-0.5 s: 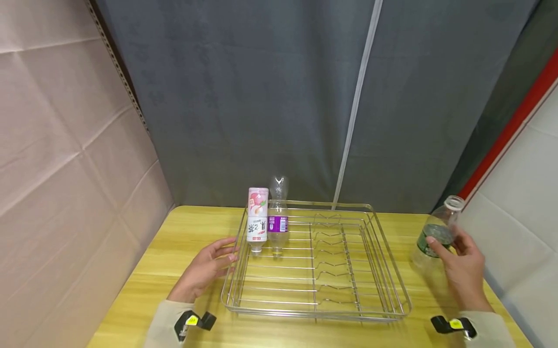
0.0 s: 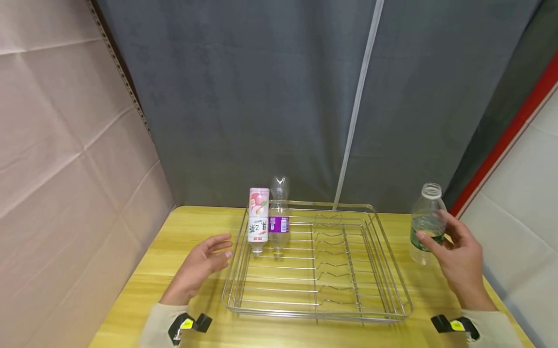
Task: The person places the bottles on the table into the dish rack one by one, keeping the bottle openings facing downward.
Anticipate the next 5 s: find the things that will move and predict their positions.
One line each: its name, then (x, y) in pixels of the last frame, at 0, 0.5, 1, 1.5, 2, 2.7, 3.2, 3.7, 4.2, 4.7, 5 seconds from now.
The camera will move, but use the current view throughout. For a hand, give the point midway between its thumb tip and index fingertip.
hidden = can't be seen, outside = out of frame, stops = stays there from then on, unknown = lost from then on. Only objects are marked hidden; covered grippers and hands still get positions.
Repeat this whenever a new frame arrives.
clear plastic bottle with green label: (427, 226) (408, 223) (381, 224) (345, 239) (327, 258) (318, 270) (317, 269) (314, 258) (304, 238) (309, 234) (314, 242)
left hand: (229, 246) (234, 245) (251, 246) (270, 247) (281, 242) (303, 262) (303, 264) (295, 257) (284, 248) (286, 250) (294, 260)
right hand: (433, 224) (411, 224) (382, 227) (350, 243) (331, 262) (319, 278) (320, 276) (331, 257) (347, 230) (339, 229) (338, 228)

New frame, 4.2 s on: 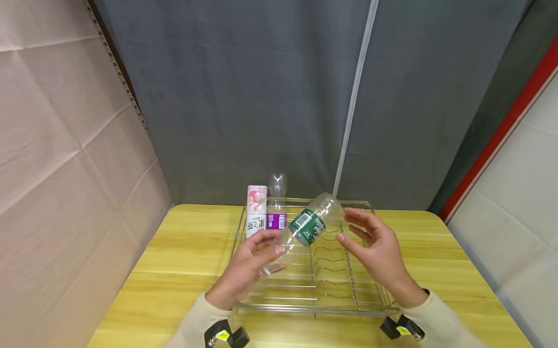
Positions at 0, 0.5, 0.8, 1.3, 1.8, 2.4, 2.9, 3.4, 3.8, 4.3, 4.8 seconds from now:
clear plastic bottle with green label: (302, 234) (306, 230) (312, 238) (317, 242) (315, 239) (326, 218) (319, 206) (307, 202) (301, 208) stops
left hand: (282, 244) (284, 246) (292, 256) (298, 260) (295, 256) (273, 246) (243, 239) (225, 238) (229, 244) (234, 245) (234, 245)
right hand: (343, 225) (336, 225) (335, 224) (332, 228) (330, 223) (338, 203) (328, 190) (312, 186) (305, 193) (302, 197) (301, 197)

